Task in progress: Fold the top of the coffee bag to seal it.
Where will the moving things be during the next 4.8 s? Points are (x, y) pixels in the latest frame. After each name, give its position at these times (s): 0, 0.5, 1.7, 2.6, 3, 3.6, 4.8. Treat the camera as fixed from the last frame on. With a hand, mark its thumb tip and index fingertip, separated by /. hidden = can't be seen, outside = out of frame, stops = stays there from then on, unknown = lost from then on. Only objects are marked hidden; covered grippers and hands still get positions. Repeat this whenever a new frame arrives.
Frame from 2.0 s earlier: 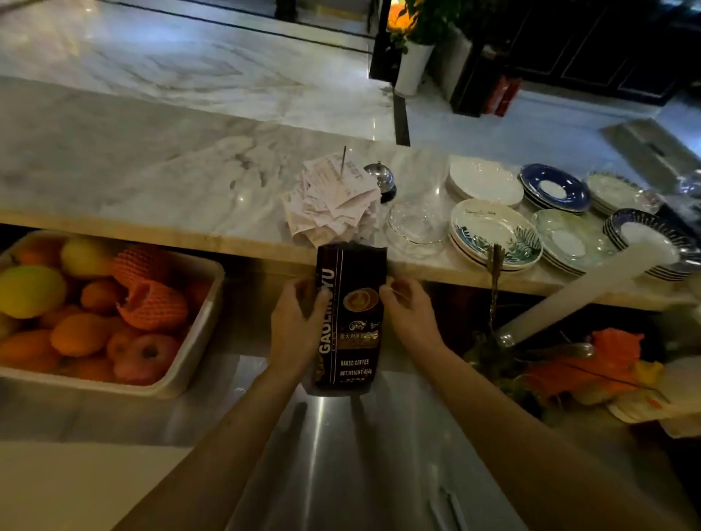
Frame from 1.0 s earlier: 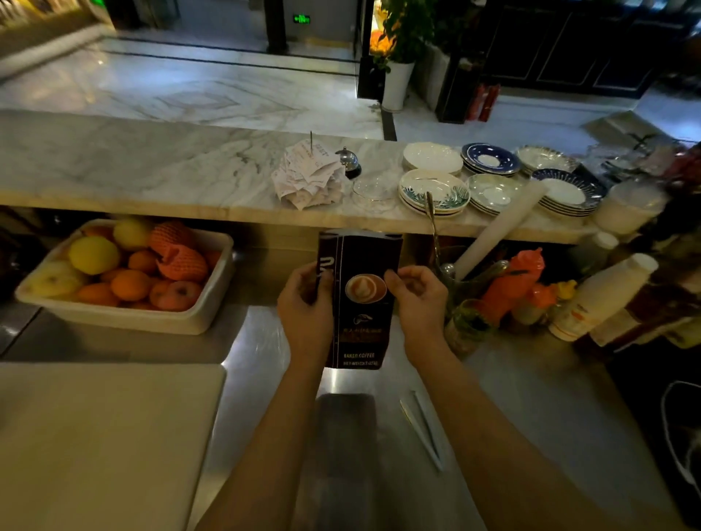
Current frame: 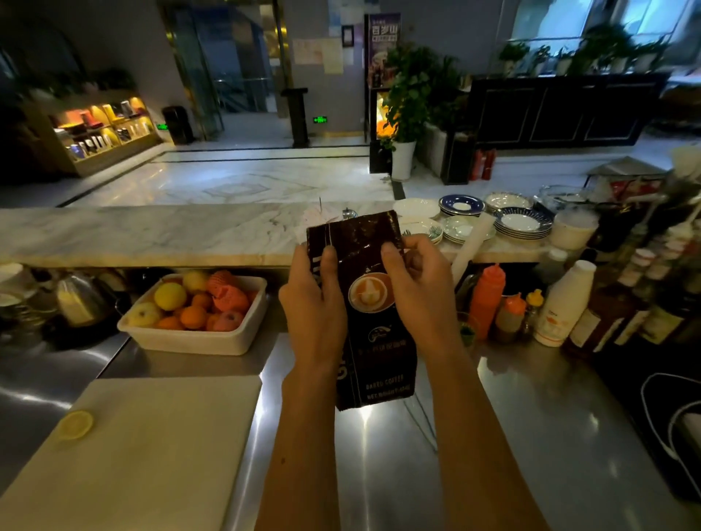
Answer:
dark coffee bag: (367, 310) (335, 305) (322, 276) (300, 271) (303, 272) (306, 311) (312, 292)
left hand: (328, 248)/(334, 251) (305, 217)/(299, 223) (269, 175)/(300, 209) (277, 177)/(287, 186) (267, 194)/(284, 214) (287, 248)/(288, 230) (292, 201)/(296, 217)
right hand: (390, 242)/(389, 247) (352, 204)/(356, 220) (374, 166)/(360, 194) (343, 159)/(334, 186) (313, 178)/(314, 184) (346, 249)/(329, 229) (317, 190)/(322, 195)

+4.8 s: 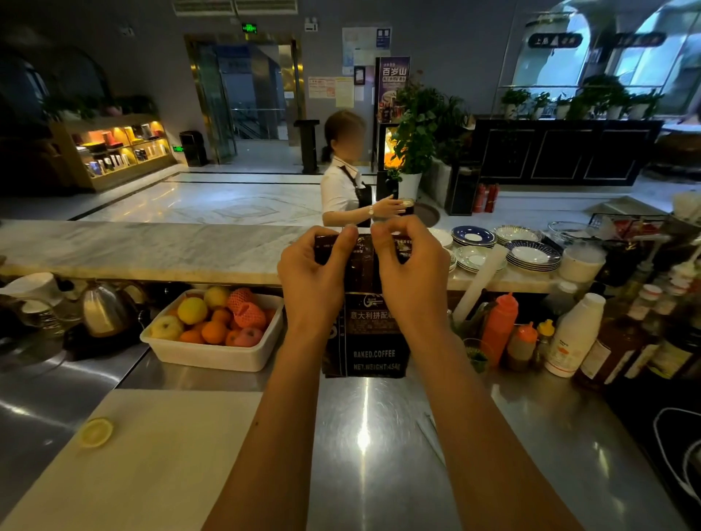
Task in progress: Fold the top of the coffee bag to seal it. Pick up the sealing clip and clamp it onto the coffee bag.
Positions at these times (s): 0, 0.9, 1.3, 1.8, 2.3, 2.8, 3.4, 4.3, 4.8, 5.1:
dark coffee bag: (365, 309) (384, 292) (378, 283) (376, 279) (367, 289) (389, 291) (411, 317) (393, 361) (358, 323) (366, 312)
light blue sealing clip: (432, 438) (432, 438) (432, 438) (432, 438) (432, 438) (432, 438) (432, 438) (436, 442) (445, 307) (415, 291)
left hand: (351, 228)/(353, 243) (361, 231)/(375, 241) (343, 228)/(359, 230) (336, 243)/(346, 240) (352, 248)/(353, 237) (365, 256)/(367, 245) (384, 291)/(392, 283) (368, 351)/(372, 345) (339, 312)/(342, 309) (349, 299)/(353, 293)
right hand: (375, 220)/(377, 224) (420, 195)/(410, 228) (402, 221)/(394, 223) (410, 222)/(401, 216) (393, 245)/(387, 229) (411, 235)/(416, 223) (449, 282)/(450, 271) (450, 461)/(454, 464) (468, 346)/(466, 335) (450, 311)/(445, 300)

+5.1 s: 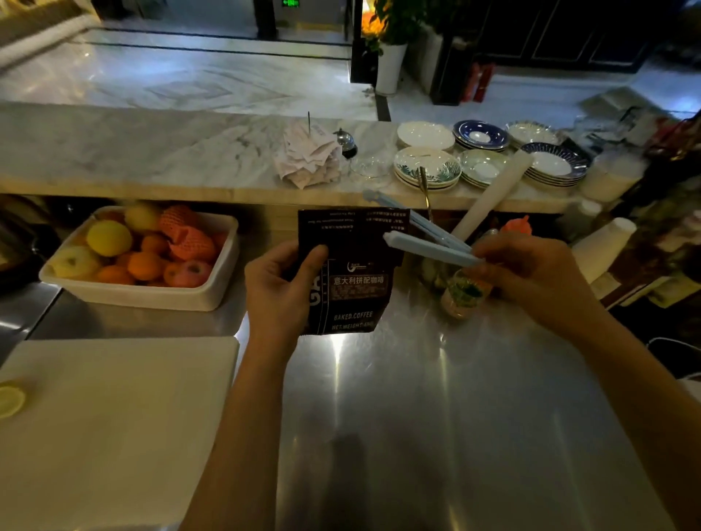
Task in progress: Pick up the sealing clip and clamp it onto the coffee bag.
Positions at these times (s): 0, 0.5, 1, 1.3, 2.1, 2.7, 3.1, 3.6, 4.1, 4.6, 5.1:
dark coffee bag: (350, 269) (407, 270) (437, 261) (454, 256) (474, 242) (477, 239) (479, 241) (479, 240) (466, 235) (473, 234) (484, 233)
light blue sealing clip: (425, 235) (411, 223) (432, 221) (452, 209) (474, 189) (472, 189) (476, 192) (478, 190) (464, 183) (470, 181) (484, 177)
left hand: (323, 248)/(329, 240) (377, 246)/(385, 230) (408, 239)/(410, 221) (420, 231)/(431, 213) (442, 209)/(443, 185) (425, 190)/(432, 185) (428, 190)/(433, 184) (419, 187)/(438, 186) (416, 177)/(420, 180) (464, 179)/(448, 176) (478, 174)/(453, 176)
right hand: (476, 267)/(469, 248) (464, 239)/(464, 218) (484, 219)/(492, 195) (475, 214)/(478, 188) (496, 197)/(491, 175) (495, 199)/(495, 176) (501, 201)/(496, 179) (503, 198)/(499, 176) (508, 194)/(488, 186) (514, 172)/(489, 172) (514, 174)/(502, 161)

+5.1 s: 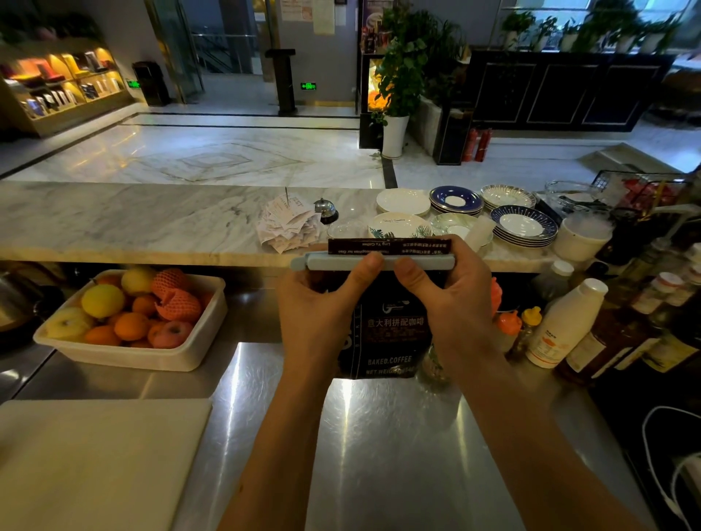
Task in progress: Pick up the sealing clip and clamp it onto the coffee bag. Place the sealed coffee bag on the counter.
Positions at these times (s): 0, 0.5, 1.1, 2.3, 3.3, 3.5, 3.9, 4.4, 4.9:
dark coffee bag: (387, 310) (366, 310) (380, 301) outside hidden hidden hidden hidden hidden
light blue sealing clip: (373, 262) (350, 258) (368, 241) outside hidden hidden hidden hidden hidden
left hand: (371, 258)/(361, 257) (331, 249)/(335, 253) (368, 345)/(357, 294) outside unknown
right hand: (403, 258)/(406, 243) (405, 276)/(399, 254) (414, 260)/(407, 250) outside unknown

